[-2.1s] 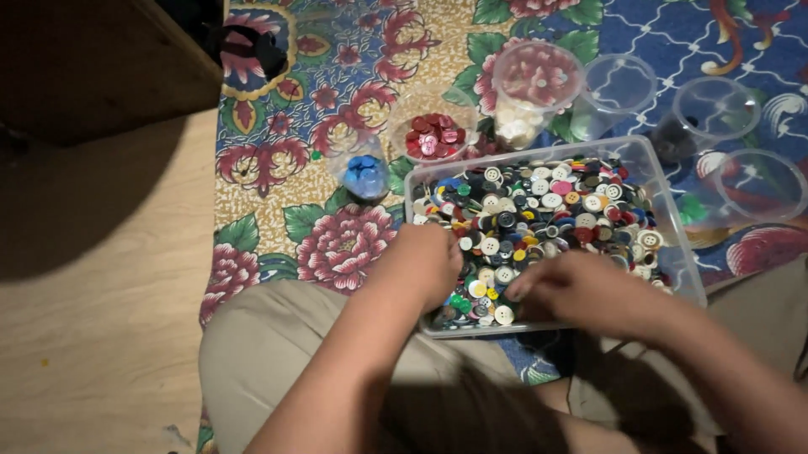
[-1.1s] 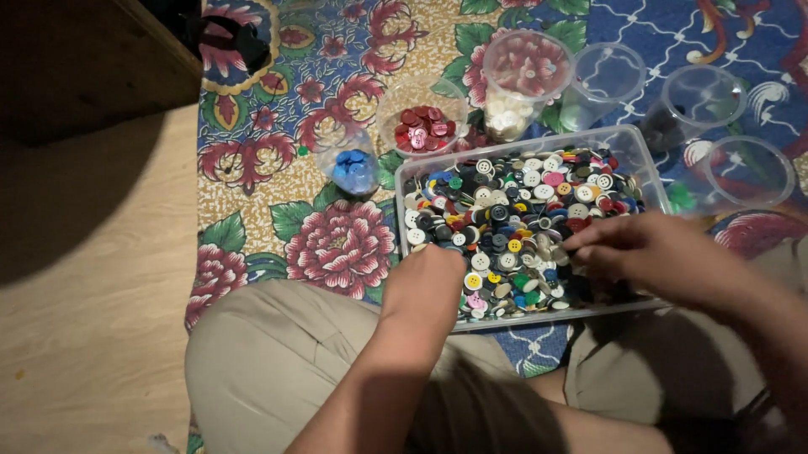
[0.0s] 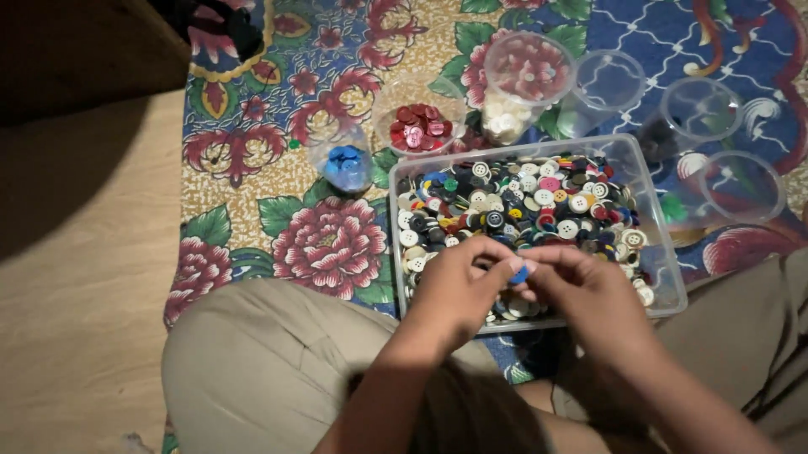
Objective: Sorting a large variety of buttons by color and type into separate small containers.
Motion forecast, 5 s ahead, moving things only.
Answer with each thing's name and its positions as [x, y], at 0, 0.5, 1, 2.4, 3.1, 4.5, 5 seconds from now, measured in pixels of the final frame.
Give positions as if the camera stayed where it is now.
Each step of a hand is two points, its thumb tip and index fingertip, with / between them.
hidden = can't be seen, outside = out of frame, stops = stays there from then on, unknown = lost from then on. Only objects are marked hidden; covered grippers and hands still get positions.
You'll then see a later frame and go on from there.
blue button: [519, 274] [455, 223] hidden hidden hidden hidden hidden
left hand: [516, 270]/[517, 267] [440, 236]/[441, 212] [351, 165]/[347, 152] [496, 263]/[507, 239] [511, 208]/[520, 205] [487, 258]/[482, 255] [585, 231]/[577, 206]
right hand: [532, 274]/[520, 266] [534, 276]/[514, 259] [592, 257]/[570, 237] [580, 280]/[545, 246] [547, 226]/[541, 215] [558, 208]/[560, 199] [593, 212]/[564, 218]

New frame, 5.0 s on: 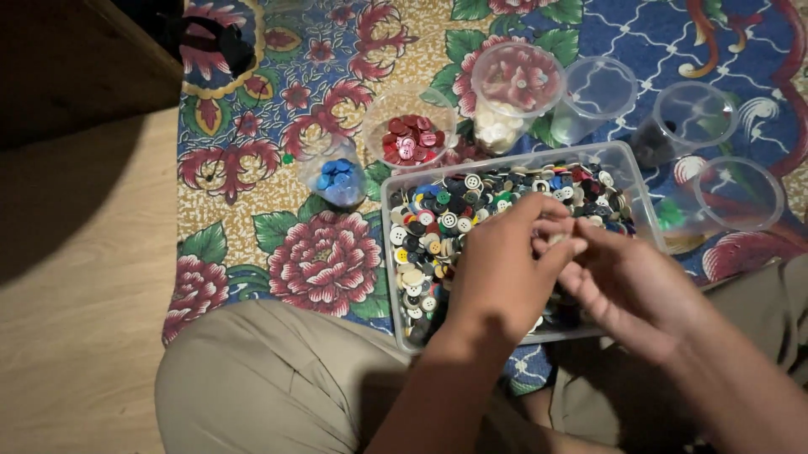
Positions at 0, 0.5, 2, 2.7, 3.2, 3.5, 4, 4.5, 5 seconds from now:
cream white buttons: [557, 240] [553, 154] hidden hidden hidden hidden hidden hidden hidden
dark red button: hidden hidden hidden [598, 228] [524, 281] [522, 291] [510, 269] hidden hidden
left hand: [572, 250]/[564, 223] [505, 298]/[491, 249] [476, 272]/[465, 225] [487, 272]/[485, 231] [515, 296]/[516, 293] [517, 299]/[518, 290] [505, 282]/[509, 273] [533, 307]/[548, 307] [546, 303]/[545, 302]
right hand: [583, 225]/[554, 231] [611, 130]/[591, 132] [633, 306]/[597, 276] [617, 238]/[596, 228] [535, 300]/[529, 255] [596, 270]/[597, 237] [600, 256]/[585, 227] [598, 303]/[574, 287] [591, 312]/[582, 286]

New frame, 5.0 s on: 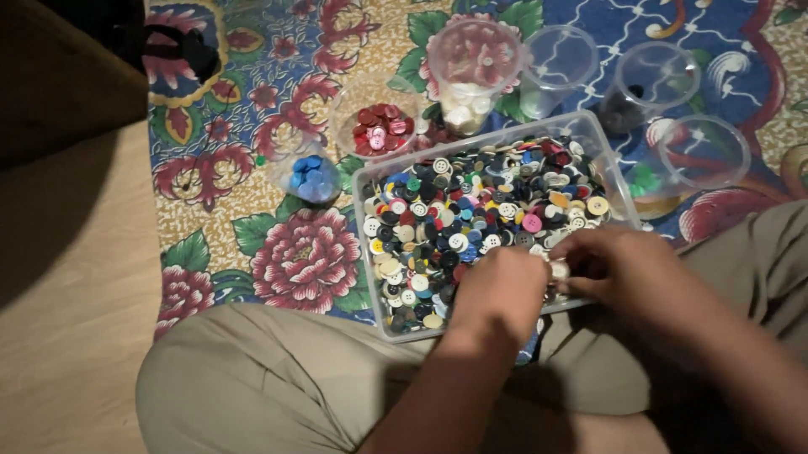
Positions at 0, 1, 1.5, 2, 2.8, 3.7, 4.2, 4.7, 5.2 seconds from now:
dark red button: hidden [535, 268] [488, 252] [377, 143] hidden hidden hidden hidden hidden
small crimson button: hidden hidden hidden hidden hidden [523, 249] [548, 244] hidden hidden
left hand: [523, 284]/[523, 282] [528, 282]/[526, 279] [487, 260]/[476, 244] [396, 147]/[361, 137] [465, 242]/[478, 235] [450, 269]/[460, 249] [537, 261]/[531, 229] [460, 291]/[462, 258] [506, 306]/[499, 298]
right hand: [570, 288]/[560, 263] [552, 268]/[527, 267] [533, 279]/[524, 263] [529, 308]/[518, 290] [543, 269]/[536, 247] [536, 256]/[535, 246] [565, 249]/[548, 256] [541, 266]/[523, 259] [580, 298]/[567, 299]

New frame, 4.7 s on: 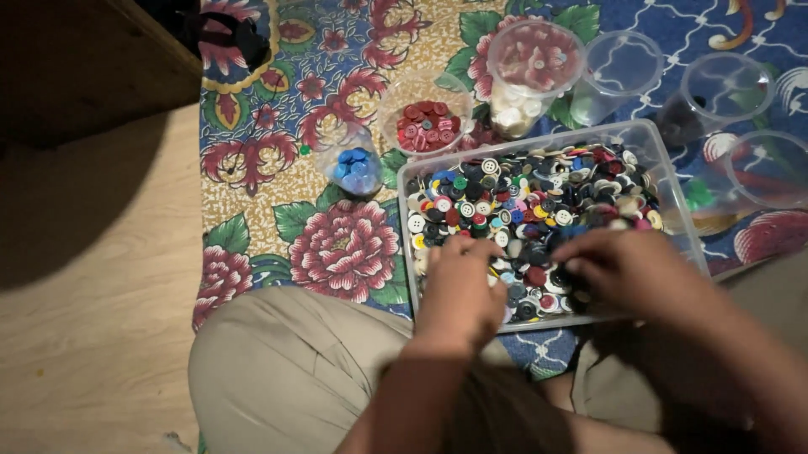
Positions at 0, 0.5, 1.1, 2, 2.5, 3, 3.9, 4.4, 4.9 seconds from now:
left hand: [496, 289]/[499, 256] [541, 308]/[532, 300] [500, 243]/[503, 202] [503, 281]/[511, 256] [469, 217]/[491, 216] [489, 214]/[491, 206] [506, 284]/[517, 263] [536, 254]/[538, 214] [544, 273]/[563, 261]
right hand: [580, 270]/[561, 263] [618, 306]/[603, 306] [619, 254]/[591, 220] [589, 242]/[592, 236] [562, 259]/[550, 241] [569, 244]/[570, 228] [593, 219]/[595, 192] [585, 290]/[542, 246] [580, 255]/[553, 248]

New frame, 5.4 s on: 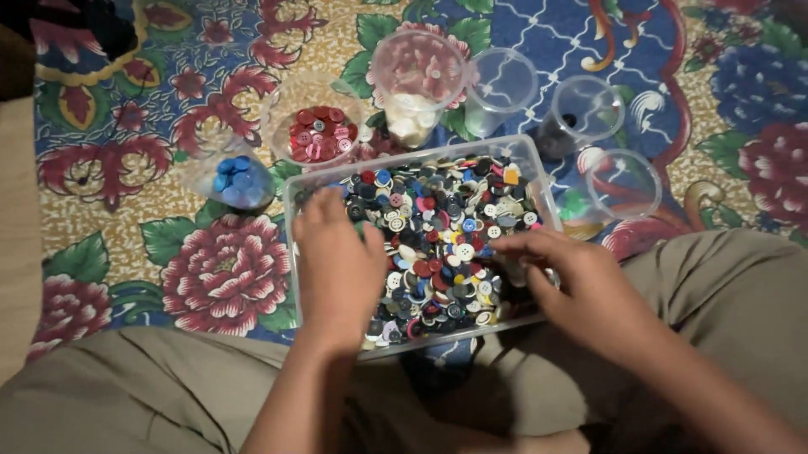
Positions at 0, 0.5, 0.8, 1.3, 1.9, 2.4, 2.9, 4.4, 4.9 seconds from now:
blue button: hidden hidden hidden hidden hidden [341, 215] [350, 214] [410, 256] [392, 239]
left hand: [363, 227]/[339, 193] [328, 210]/[333, 199] [355, 215]/[347, 189] [315, 216]/[322, 197] [346, 238]/[354, 228] [345, 218]/[343, 211] [351, 220]/[350, 211] [411, 268]/[409, 255] [391, 249]/[386, 233]
right hand: [535, 274]/[498, 253] [515, 303]/[469, 276] [513, 318]/[466, 288] [504, 338]/[462, 313] [488, 331]/[451, 309] [371, 257]/[358, 249] [394, 264]/[386, 243] [493, 238]/[498, 237] [423, 238]/[415, 222]

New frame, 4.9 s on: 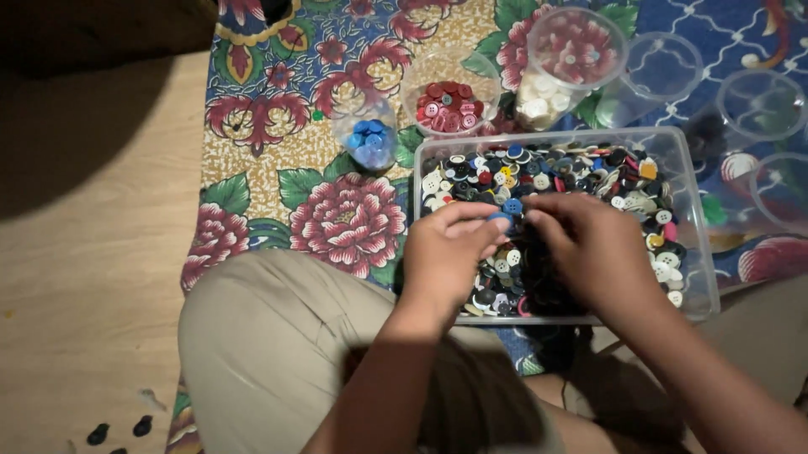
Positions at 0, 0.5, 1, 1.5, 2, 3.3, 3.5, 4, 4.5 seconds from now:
blue button: [500, 218] [374, 124] hidden hidden hidden hidden hidden hidden hidden
blue button: [513, 206] [444, 176] [378, 147] hidden hidden hidden hidden hidden hidden
blue button: hidden hidden hidden hidden hidden [612, 239] [608, 239] [521, 238] [371, 168]
left hand: [499, 226]/[493, 211] [382, 126]/[363, 121] [389, 184]/[388, 183] [489, 246]/[488, 227] [479, 268]/[486, 237] [580, 250]/[580, 225] [600, 250]/[606, 236] [517, 251]/[518, 237] [382, 170]/[387, 161]
right hand: [533, 220]/[526, 204] [520, 218]/[522, 211] [388, 132]/[387, 126] [503, 238]/[495, 205] [644, 239]/[637, 222] [621, 256]/[603, 254] [617, 259]/[594, 242] [663, 206]/[661, 180] [648, 225]/[643, 210]

